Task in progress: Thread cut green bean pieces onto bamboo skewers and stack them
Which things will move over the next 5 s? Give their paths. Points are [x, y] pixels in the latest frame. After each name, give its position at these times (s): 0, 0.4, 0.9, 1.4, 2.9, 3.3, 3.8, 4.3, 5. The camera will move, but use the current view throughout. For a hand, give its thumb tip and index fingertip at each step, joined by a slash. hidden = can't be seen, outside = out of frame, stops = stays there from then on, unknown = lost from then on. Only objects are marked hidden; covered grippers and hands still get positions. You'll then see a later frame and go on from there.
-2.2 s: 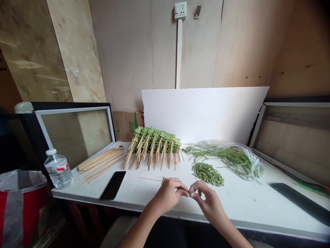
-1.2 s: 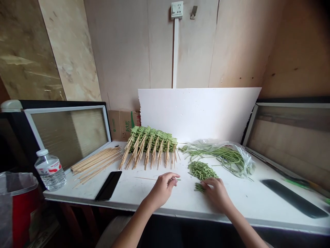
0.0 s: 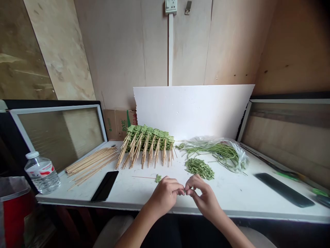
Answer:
long green bean: [184, 190] [176, 185] [177, 180] [179, 186] [176, 179] [175, 184] [181, 187] [180, 189] [180, 183]
left hand: [179, 189]/[186, 197] [178, 183]/[181, 188] [175, 179]/[182, 178] [182, 186]/[184, 180] [174, 179]/[180, 178] [178, 186]/[180, 179] [182, 186]/[183, 187] [182, 186]/[185, 193] [179, 178]/[178, 179]
right hand: [186, 188]/[187, 193] [192, 179]/[191, 182] [197, 178]/[197, 180] [185, 187]/[182, 184] [197, 178]/[197, 180] [191, 181]/[189, 178] [185, 187]/[185, 187] [190, 185]/[189, 189] [190, 184]/[187, 178]

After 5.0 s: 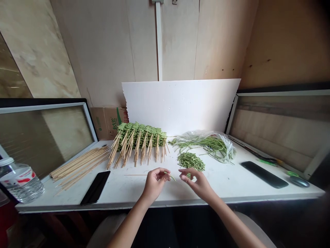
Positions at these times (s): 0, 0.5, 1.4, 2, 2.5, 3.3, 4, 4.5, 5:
bamboo skewer with green bean pieces: [144, 175] [144, 175] [144, 175] [144, 175] [146, 174] [162, 160] [168, 163] [168, 165] [172, 167]
long green bean: [172, 178] [174, 179] [159, 172] [164, 172] hidden hidden hidden hidden hidden
cut green bean piece: hidden hidden hidden hidden [175, 164] [188, 157] [190, 157] [189, 159] [186, 163]
left hand: [171, 173]/[170, 173] [175, 177]/[175, 176] [159, 166]/[161, 169] [165, 169]/[165, 169] [142, 174]/[143, 172] [148, 165]/[152, 166] [153, 167]/[157, 169] [151, 168]/[157, 170] [153, 172]/[161, 173]
right hand: [182, 177]/[179, 172] [179, 180]/[178, 179] [191, 160]/[191, 160] [169, 172]/[167, 171] [177, 167]/[176, 164] [192, 156]/[188, 157] [193, 157]/[188, 157] [192, 158]/[189, 159] [188, 162]/[184, 163]

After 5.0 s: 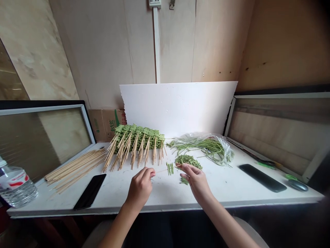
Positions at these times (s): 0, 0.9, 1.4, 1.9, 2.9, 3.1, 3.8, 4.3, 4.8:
left hand: [148, 175]/[156, 176] [149, 172]/[154, 174] [151, 172]/[154, 175] [152, 172]/[155, 175] [153, 173]/[156, 173] stops
right hand: [183, 165]/[180, 165] [185, 177]/[184, 179] [187, 177]/[185, 179] [189, 172]/[184, 173] [194, 158]/[191, 157] [196, 157]/[193, 157] [194, 158]/[190, 159] [193, 159]/[189, 159] [191, 160]/[187, 161]

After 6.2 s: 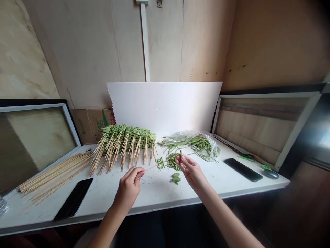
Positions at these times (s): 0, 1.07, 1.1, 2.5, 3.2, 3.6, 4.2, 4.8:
cut green bean piece: [181, 156] [178, 162] [178, 162] [177, 164] [175, 166] [174, 165] [175, 166] [167, 171]
left hand: [141, 172]/[145, 173] [140, 174]/[146, 174] [140, 174]/[146, 175] [135, 178]/[146, 176] [134, 179]/[145, 176] [136, 177]/[145, 175] [141, 175]/[147, 176] [139, 177]/[149, 175]
right hand: [182, 157]/[180, 156] [179, 160]/[177, 159] [179, 160]/[177, 160] [178, 160]/[176, 161] [175, 163]/[173, 163] [175, 162]/[173, 163] [176, 163]/[174, 164] [168, 168]/[167, 174]

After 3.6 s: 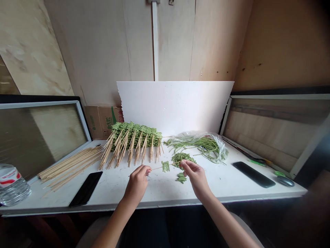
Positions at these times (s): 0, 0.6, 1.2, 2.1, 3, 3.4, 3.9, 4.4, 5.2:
cut green bean piece: [181, 165] [182, 165] [174, 169] hidden hidden hidden hidden hidden hidden
cut green bean piece: hidden hidden hidden hidden [183, 163] [182, 164] [174, 170] hidden hidden
left hand: [143, 173]/[152, 172] [148, 171]/[155, 173] [146, 173]/[156, 172] [147, 169]/[151, 171] [149, 171]/[154, 172] [147, 173]/[154, 172] [147, 176]/[157, 175] [148, 171]/[153, 172] [150, 172]/[155, 172]
right hand: [182, 162]/[180, 162] [183, 162]/[181, 163] [175, 167]/[174, 173] [182, 174]/[181, 177] [185, 160]/[181, 161] [184, 161]/[180, 162] [176, 167]/[174, 168] [182, 168]/[180, 168] [185, 162]/[183, 163]

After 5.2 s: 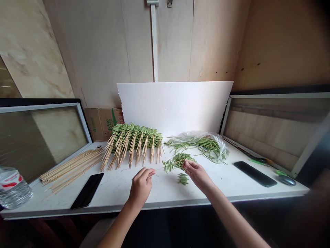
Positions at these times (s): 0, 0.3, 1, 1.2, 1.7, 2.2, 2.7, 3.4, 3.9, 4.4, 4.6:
cut green bean piece: [184, 163] [184, 163] [183, 164] [182, 165] [177, 168] hidden hidden hidden hidden hidden hidden
cut green bean piece: hidden hidden hidden hidden hidden hidden [185, 163] [184, 163] [183, 165] [178, 167] hidden
right hand: [185, 162]/[183, 163] [187, 160]/[183, 161] [185, 161]/[181, 161] [184, 162]/[181, 161] [178, 166]/[176, 165] [186, 173]/[184, 174] [187, 163]/[185, 164] [187, 159]/[183, 162] [185, 161]/[182, 163] [179, 166]/[177, 166] [181, 165]/[178, 163]

